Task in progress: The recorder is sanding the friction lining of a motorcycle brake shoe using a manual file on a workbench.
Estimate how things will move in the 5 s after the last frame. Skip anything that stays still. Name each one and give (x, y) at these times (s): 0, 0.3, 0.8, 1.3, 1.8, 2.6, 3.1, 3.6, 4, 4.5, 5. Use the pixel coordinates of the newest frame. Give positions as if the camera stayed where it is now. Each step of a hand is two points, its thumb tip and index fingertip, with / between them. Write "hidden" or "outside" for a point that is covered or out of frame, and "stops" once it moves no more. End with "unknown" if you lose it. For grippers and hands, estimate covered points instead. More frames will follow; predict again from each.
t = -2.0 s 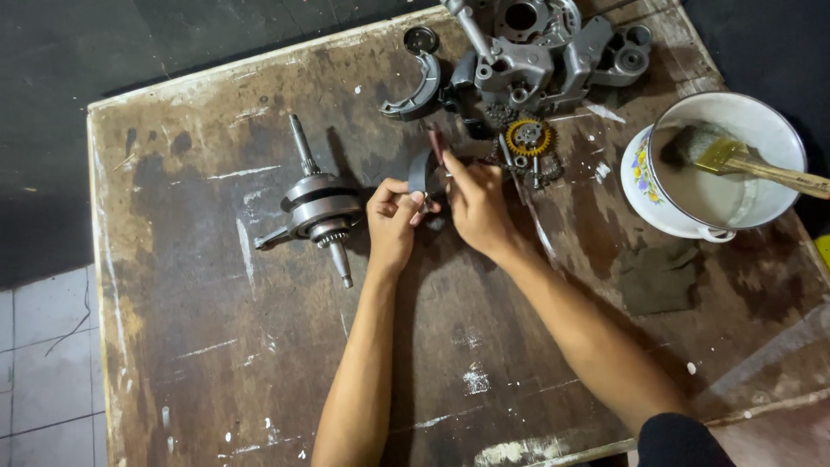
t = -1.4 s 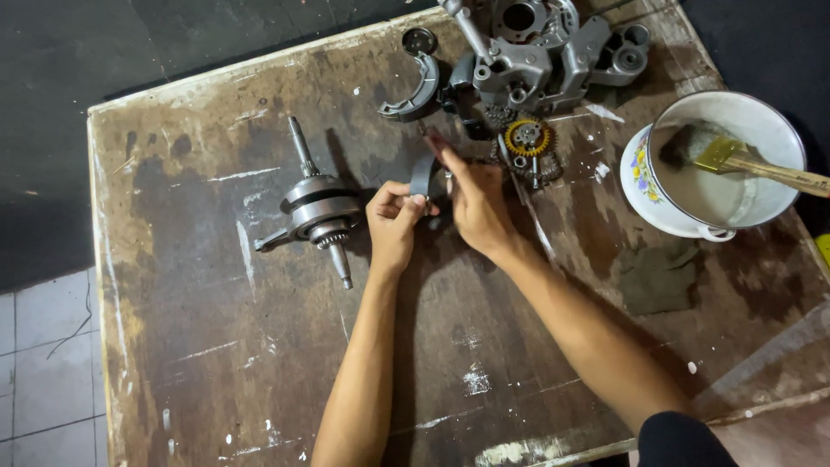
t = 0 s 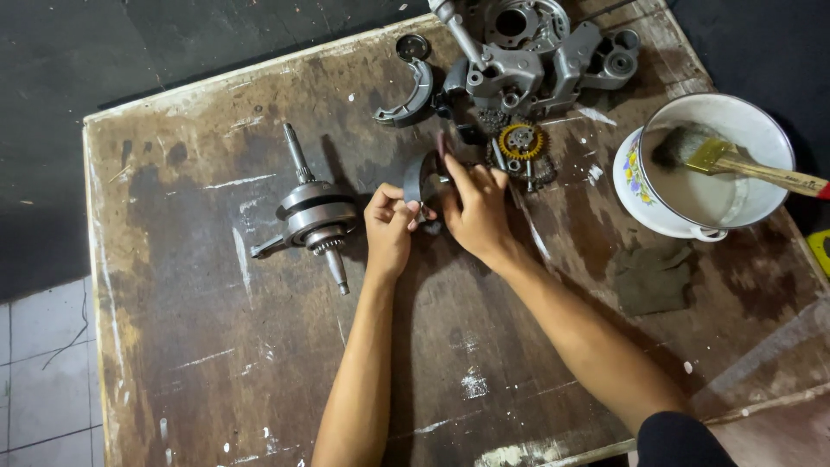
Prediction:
folded reddish sandpaper: (444, 149) (437, 153) (428, 171) (426, 173) (422, 185) (450, 166) (451, 168) (453, 168) (441, 168) (444, 170) (449, 168)
left hand: (414, 200)/(408, 203) (403, 193)/(401, 190) (399, 191)/(402, 185) (398, 192)/(402, 187) (399, 193)/(404, 186) (405, 194)/(405, 186) (408, 196)/(406, 187) (418, 200)/(410, 196) (436, 212)/(431, 204) (432, 211)/(431, 195) (428, 210)/(429, 194)
right hand: (448, 188)/(446, 153) (452, 192)/(442, 156) (441, 197)/(433, 169) (440, 202)/(430, 171) (440, 200)/(423, 174) (458, 184)/(451, 159) (453, 188)/(451, 164) (453, 190)/(449, 167) (447, 195)/(442, 164) (449, 190)/(442, 162) (451, 189)/(448, 168)

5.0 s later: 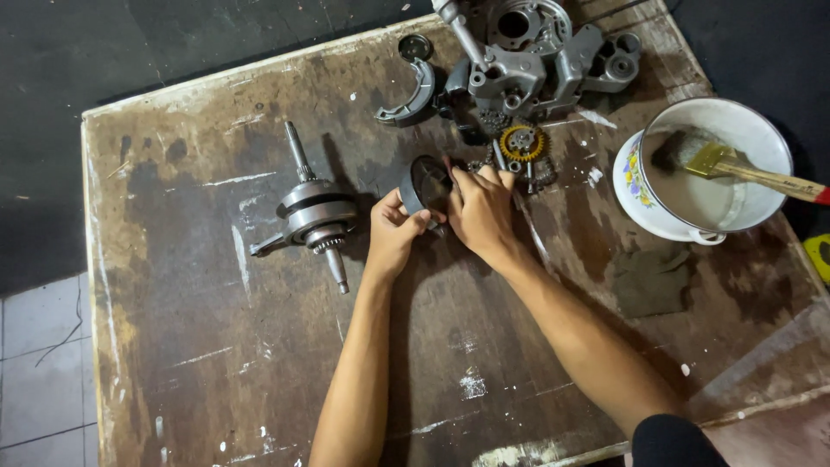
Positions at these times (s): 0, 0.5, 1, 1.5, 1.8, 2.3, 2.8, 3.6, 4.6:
left hand: (429, 211)/(429, 195) (424, 209)/(424, 196) (422, 208)/(423, 195) (421, 206)/(422, 193) (421, 206)/(422, 193) (421, 206)/(423, 195) (419, 205)/(422, 193) (415, 203)/(418, 192) (410, 190)/(395, 177)
right hand: (451, 191)/(449, 170) (435, 199)/(446, 165) (449, 190)/(446, 174) (442, 198)/(443, 168) (441, 202)/(443, 169) (445, 192)/(441, 168) (449, 192)/(448, 170) (446, 192)/(448, 164) (456, 188)/(453, 165)

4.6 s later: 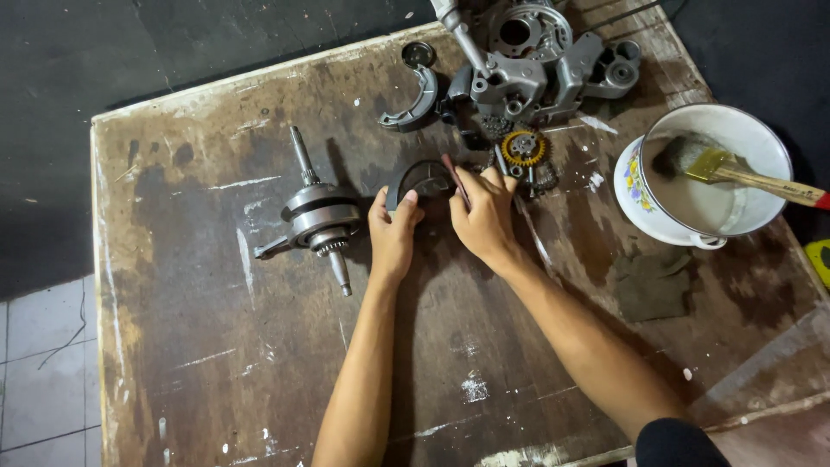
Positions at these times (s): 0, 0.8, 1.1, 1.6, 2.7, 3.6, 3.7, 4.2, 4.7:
folded reddish sandpaper: (455, 178) (446, 170) (437, 163) (445, 157) (460, 171) (449, 177) (462, 169) (668, 191) (675, 178)
left hand: (411, 194)/(396, 181) (418, 205)/(420, 200) (423, 204)/(421, 204) (422, 204)/(421, 206) (408, 199)/(404, 179) (386, 185)/(396, 170) stops
right hand: (457, 193)/(453, 170) (450, 196)/(447, 163) (451, 202)/(442, 159) (439, 204)/(449, 154) (447, 193)/(454, 150) (424, 210)/(442, 161) (446, 200)/(460, 159) (673, 206)/(665, 195) (678, 201)/(675, 187)

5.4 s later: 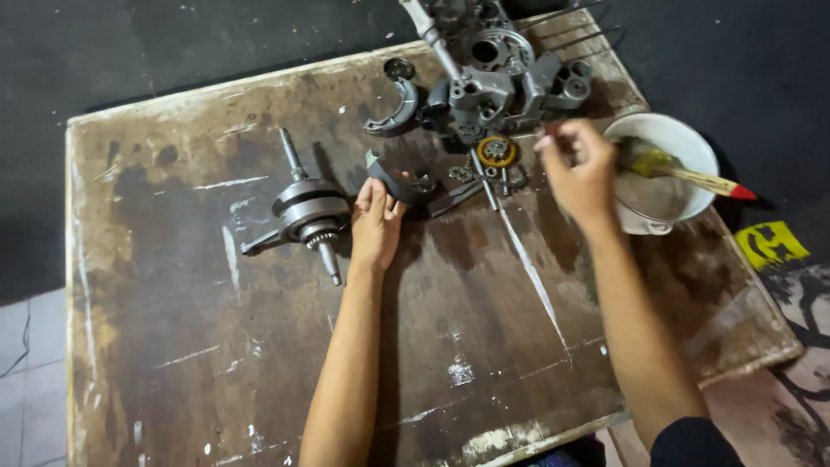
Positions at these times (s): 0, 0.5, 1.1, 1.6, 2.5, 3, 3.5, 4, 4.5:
folded reddish sandpaper: (552, 134) (431, 173) (427, 197) (428, 177) (440, 184) (434, 189) stops
right hand: (543, 139)/(548, 138) (435, 193)/(422, 165) (426, 212)/(418, 180) (433, 205)/(433, 169) (429, 210)/(438, 165) (429, 206)/(429, 166) (437, 203)/(435, 170) (431, 212)/(432, 185) (428, 208)/(434, 178)

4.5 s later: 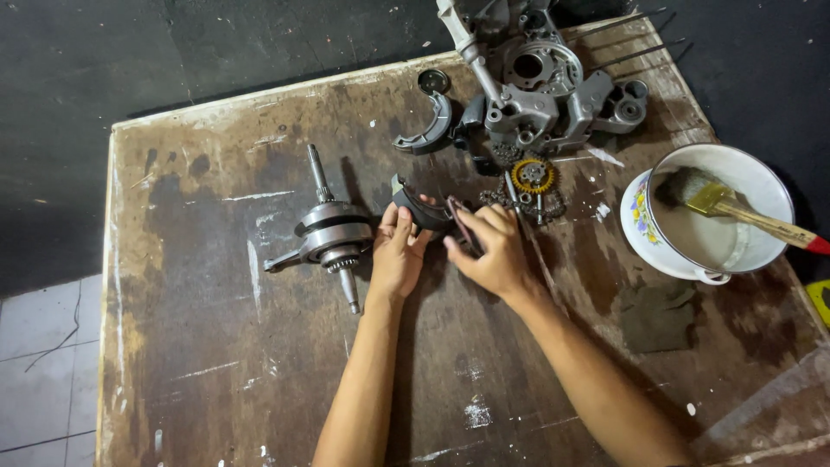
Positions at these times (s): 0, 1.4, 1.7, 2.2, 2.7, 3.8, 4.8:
curved grey brake shoe: (420, 210) (415, 200) (415, 200) (417, 202) (409, 209) (427, 211) (461, 199)
folded reddish sandpaper: (462, 222) (462, 220) (461, 220) (462, 216) (460, 219) (474, 212) (510, 195)
left hand: (402, 209)/(414, 196) (428, 217)/(419, 189) (428, 216)/(427, 193) (428, 216)/(424, 192) (431, 218)/(415, 203) (418, 219)/(425, 201) (452, 224)/(457, 204)
right hand: (451, 239)/(459, 207) (461, 231)/(459, 206) (462, 231)/(458, 210) (465, 229)/(463, 205) (457, 232)/(456, 202) (459, 229)/(471, 201) (505, 199)/(513, 185)

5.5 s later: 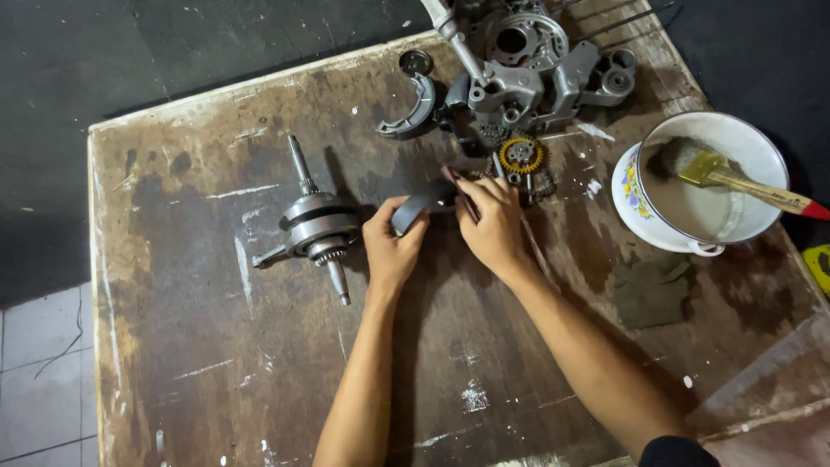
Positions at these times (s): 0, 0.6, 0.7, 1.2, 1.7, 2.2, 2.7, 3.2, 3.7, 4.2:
curved grey brake shoe: (420, 205) (426, 206) (426, 207) (422, 209) (423, 209) (422, 209) (420, 207) (429, 211) (437, 221) (437, 224)
folded reddish sandpaper: (458, 185) (449, 181) (448, 181) (464, 187) (464, 190) (453, 182) (469, 177) (472, 189) (481, 205) (477, 210)
left hand: (425, 212)/(416, 203) (427, 220)/(417, 195) (430, 221)/(420, 196) (423, 216)/(418, 208) (422, 217)/(418, 210) (427, 218)/(421, 203) (422, 217)/(417, 210) (424, 223)/(422, 207) (430, 226)/(428, 216) (431, 230)/(429, 219)
right hand: (461, 200)/(461, 180) (458, 201)/(453, 182) (457, 203)/(452, 182) (467, 201)/(464, 178) (463, 205)/(464, 181) (458, 209)/(465, 179) (461, 207)/(470, 174) (489, 189)/(477, 183) (483, 200)/(478, 171) (479, 201)/(461, 204)

